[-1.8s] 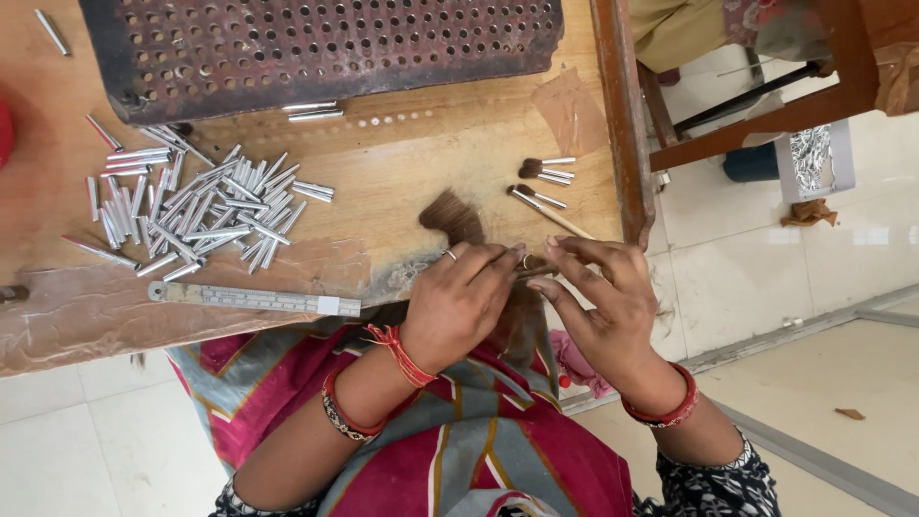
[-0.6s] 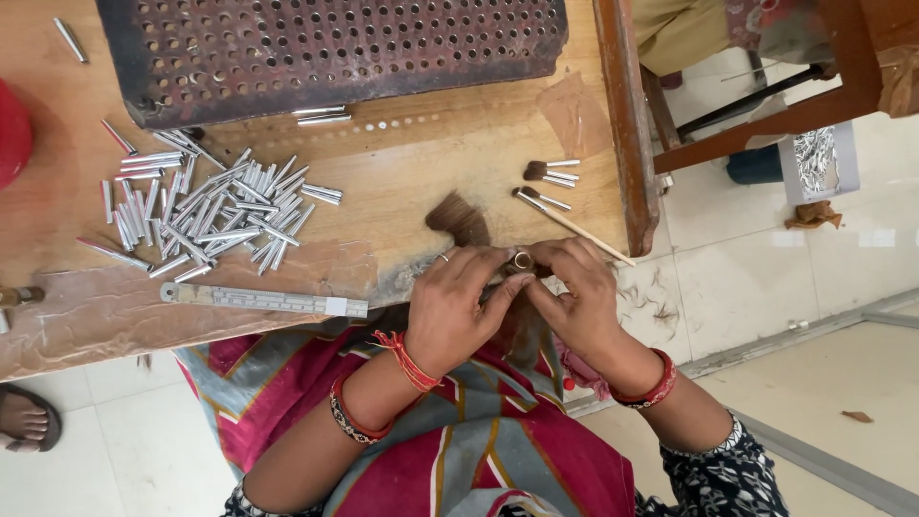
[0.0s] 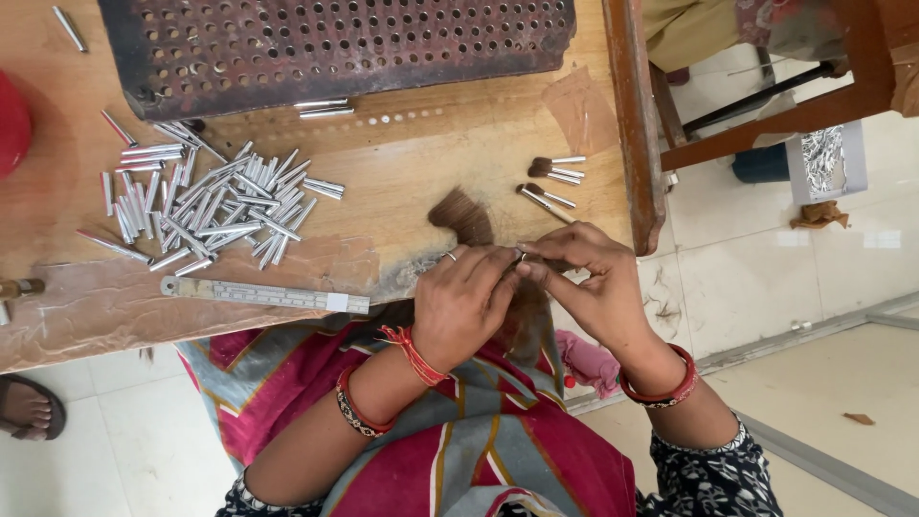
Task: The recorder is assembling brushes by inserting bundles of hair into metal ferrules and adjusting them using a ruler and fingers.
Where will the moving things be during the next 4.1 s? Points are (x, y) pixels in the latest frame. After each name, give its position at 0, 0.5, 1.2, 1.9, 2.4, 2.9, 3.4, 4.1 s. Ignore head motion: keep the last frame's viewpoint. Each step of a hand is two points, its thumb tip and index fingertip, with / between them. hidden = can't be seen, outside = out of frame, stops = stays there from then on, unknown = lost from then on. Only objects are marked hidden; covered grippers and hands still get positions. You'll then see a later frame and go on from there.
silver metal ferrule: (323, 191) (323, 191) (323, 191) (323, 191) (388, 242) (460, 299) (494, 318) (488, 304)
small tuft of brown hair: (523, 256) (533, 275) (527, 304) (495, 327) (494, 310) (498, 297) (504, 309) (494, 304)
left hand: (513, 275)/(510, 253) (523, 300)/(512, 278) (501, 309)/(511, 311) (495, 326)/(499, 328) (318, 201)/(313, 194) (451, 306)/(454, 289) (475, 314)/(474, 303) (469, 301)/(467, 289)
right hand: (528, 272)/(527, 247) (552, 271)/(550, 262) (546, 306)/(539, 295) (513, 336)/(505, 316) (516, 318)/(508, 306) (527, 315)/(516, 304) (520, 324)/(520, 311) (510, 316)/(503, 294)

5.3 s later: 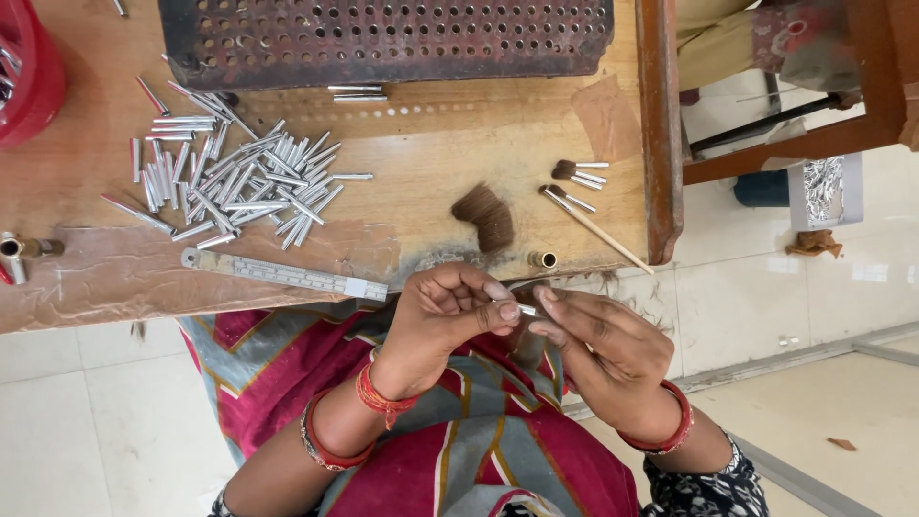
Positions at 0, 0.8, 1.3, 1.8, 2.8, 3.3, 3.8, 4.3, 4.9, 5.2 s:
wooden-handled brush: (597, 230) (602, 230) (569, 293) (565, 294) (599, 228) stops
silver metal ferrule: (520, 307) (502, 277) (484, 251) (504, 261) (520, 285) (522, 292) (510, 306) (434, 310) (397, 308) (420, 306)
small tuft of brown hair: (533, 306) hidden hidden hidden (523, 280) (525, 287) (499, 307) (413, 306) (377, 304) (398, 302)
left hand: (503, 308)/(501, 293) (501, 288)/(502, 274) (481, 256)/(475, 241) (501, 272)/(496, 253) (521, 304)/(517, 286) (519, 308)/(518, 289) (491, 325)/(480, 304) (356, 315)/(347, 291) (334, 329)/(338, 293) (365, 322)/(357, 296)
right hand: (545, 325)/(546, 296) (574, 272)/(577, 252) (572, 298)/(566, 281) (571, 303)/(558, 281) (537, 288)/(536, 281) (539, 291)/(542, 284) (512, 318)/(518, 311) (450, 319)/(439, 299) (416, 315)/(399, 302) (444, 313)/(433, 297)

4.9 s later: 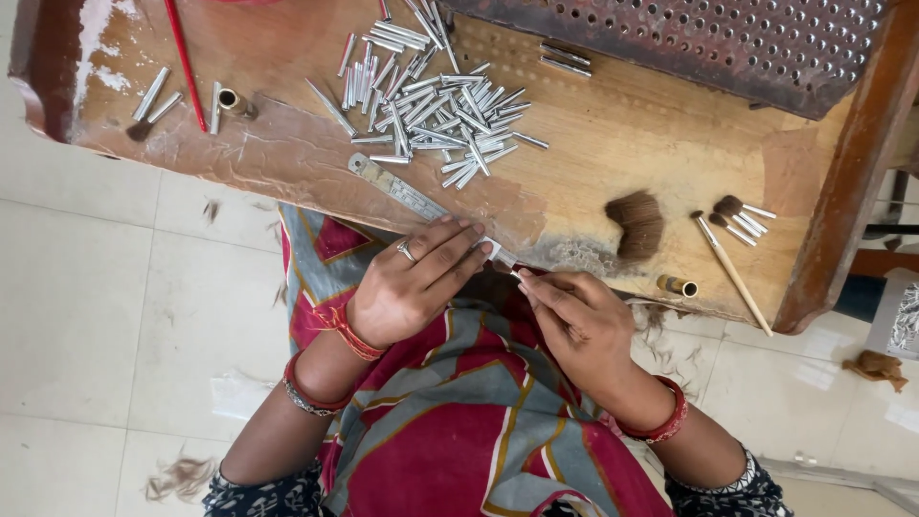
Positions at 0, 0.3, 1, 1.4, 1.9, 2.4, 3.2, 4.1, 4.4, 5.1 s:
small brass shaping cup: (678, 286) (678, 286) (678, 286) (678, 286) (678, 286) (678, 286) (678, 286) (681, 298) (681, 297) (686, 306)
silver metal ferrule: (523, 279) (552, 284) (754, 247) stops
small tuft of brown hair: (504, 267) (532, 273) (734, 227) stops
small tuft of brown hair: hidden hidden hidden hidden (635, 289) (622, 286) (645, 326) (681, 300) (682, 296) (691, 309)
left hand: (460, 275)/(484, 243) (495, 279)/(506, 253) (631, 241)/(643, 218) (639, 268)/(665, 211) (632, 264)/(651, 217) (629, 253)/(635, 213) (630, 326)/(623, 321) (666, 301)/(684, 282) (659, 305)/(682, 287) (665, 312)/(715, 268)
right hand: (529, 292)/(526, 273) (565, 300)/(567, 281) (649, 314)/(680, 283) (645, 302)/(652, 282) (638, 305)/(642, 292) (637, 313)/(632, 284) (629, 349)/(664, 307) (694, 313)/(698, 304) (687, 316)/(693, 298) (674, 322)/(701, 295)

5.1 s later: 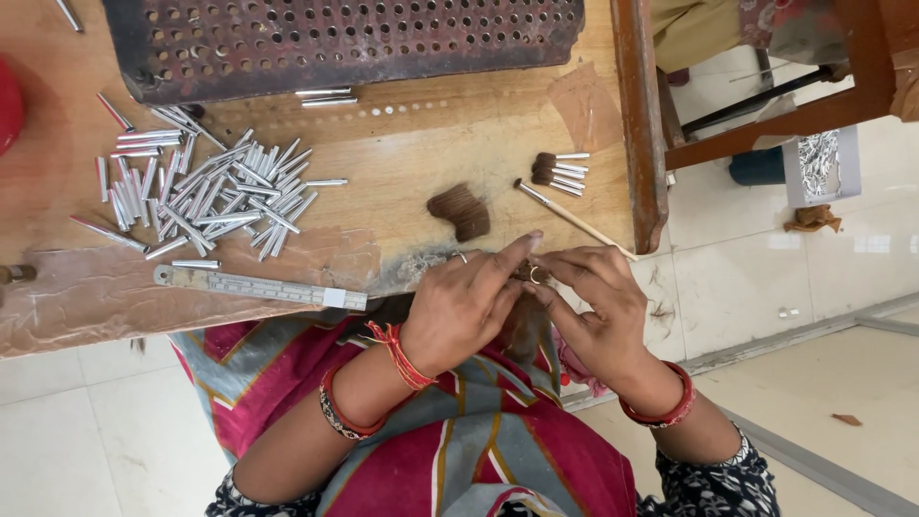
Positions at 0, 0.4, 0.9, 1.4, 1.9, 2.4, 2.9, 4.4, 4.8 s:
silver metal ferrule: (326, 182) (326, 182) (326, 182) (326, 182) (326, 182) (326, 182) (326, 182) (499, 319) (500, 323)
small tuft of brown hair: (537, 274) (531, 261) (532, 257) (527, 253) (536, 295) (537, 302) (512, 322) (510, 313) (507, 314)
left hand: (519, 287)/(532, 232) (520, 281)/(509, 252) (522, 272)/(514, 253) (517, 277)/(516, 254) (520, 303)/(534, 306) (510, 307)/(516, 307) (510, 323)/(510, 324) (482, 311)/(480, 301) (483, 315)/(482, 307)
right hand: (535, 290)/(541, 257) (537, 272)/(537, 248) (535, 289)/(534, 252) (532, 265)/(530, 248) (552, 300)/(547, 292) (575, 296)/(567, 290) (531, 332)/(522, 305) (527, 329)/(527, 315) (518, 328)/(517, 315)

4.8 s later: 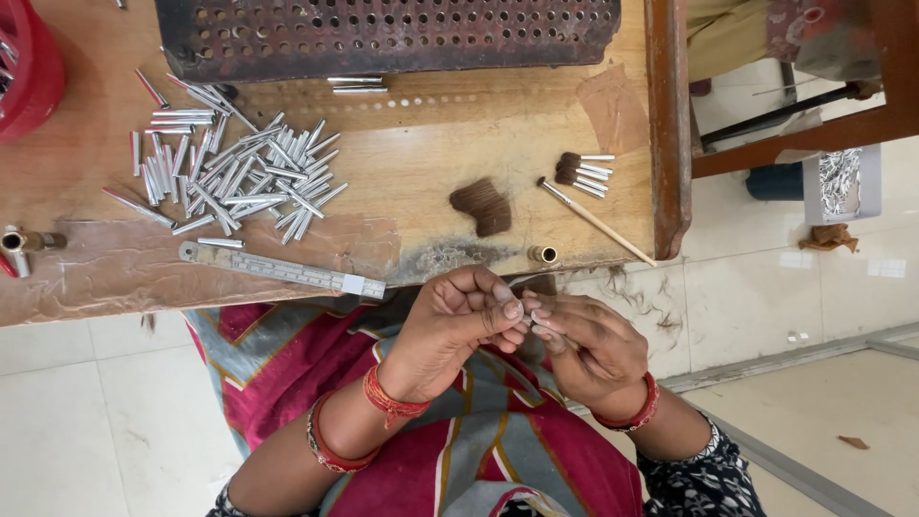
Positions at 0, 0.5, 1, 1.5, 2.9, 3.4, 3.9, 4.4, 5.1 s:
wooden-handled brush: (597, 223) (597, 223) (597, 223) (597, 223) (595, 273) (566, 288) (592, 242) (591, 221) (591, 221)
silver metal ferrule: (523, 317) (516, 303) (515, 304) (520, 308) (485, 242) (499, 250) (492, 237) (520, 276) (529, 287)
small tuft of brown hair: (531, 309) (522, 301) (537, 313) (535, 312) hidden hidden (495, 233) (523, 270) (530, 283)
left hand: (506, 309)/(504, 300) (498, 295)/(496, 285) (499, 302)/(493, 286) (506, 305)/(505, 292) (482, 245)/(483, 237) (494, 257)/(492, 243) (491, 255)/(492, 231) (522, 289)/(516, 272) (525, 304)/(525, 282)
right hand: (541, 324)/(542, 310) (536, 318)/(528, 292) (534, 336)/(549, 276) (546, 325)/(541, 299) (587, 276)/(589, 262) (566, 295)/(562, 276) (594, 250)/(584, 229) (534, 282)/(534, 269) (538, 285)/(547, 280)

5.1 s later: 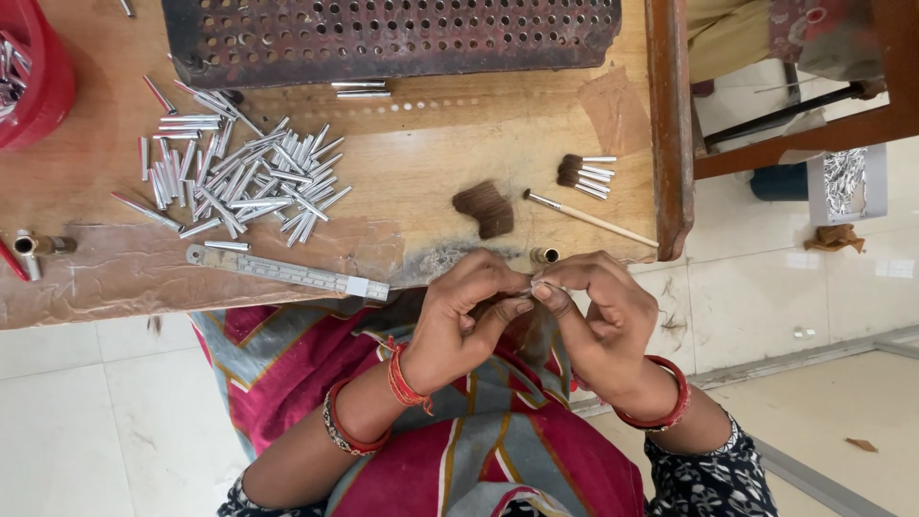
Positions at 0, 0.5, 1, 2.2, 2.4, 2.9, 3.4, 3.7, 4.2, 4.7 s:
silver metal ferrule: (528, 290) (511, 298) (440, 302) (467, 282) (586, 198) (594, 202) stops
small tuft of brown hair: (530, 286) (501, 300) (421, 298) (443, 273) (568, 183) stops
small tuft of brown hair: hidden hidden hidden hidden hidden hidden hidden (512, 267) (515, 273) (497, 280)
left hand: (525, 307)/(525, 286) (500, 317)/(485, 291) (384, 327)/(374, 310) (364, 305)/(356, 286) (422, 270)/(414, 250) (495, 234)/(494, 208) (497, 250)/(504, 196) (499, 249)/(503, 206) (500, 247)/(503, 193) (465, 282)/(459, 266)
right hand: (538, 288)/(546, 283) (514, 311)/(526, 303) (460, 312)/(444, 292) (481, 293)/(481, 281) (596, 209)/(603, 199) (552, 271)/(557, 244) (521, 281)/(518, 265) (522, 277)/(519, 267) (524, 283)/(524, 270) (516, 299)/(509, 280)

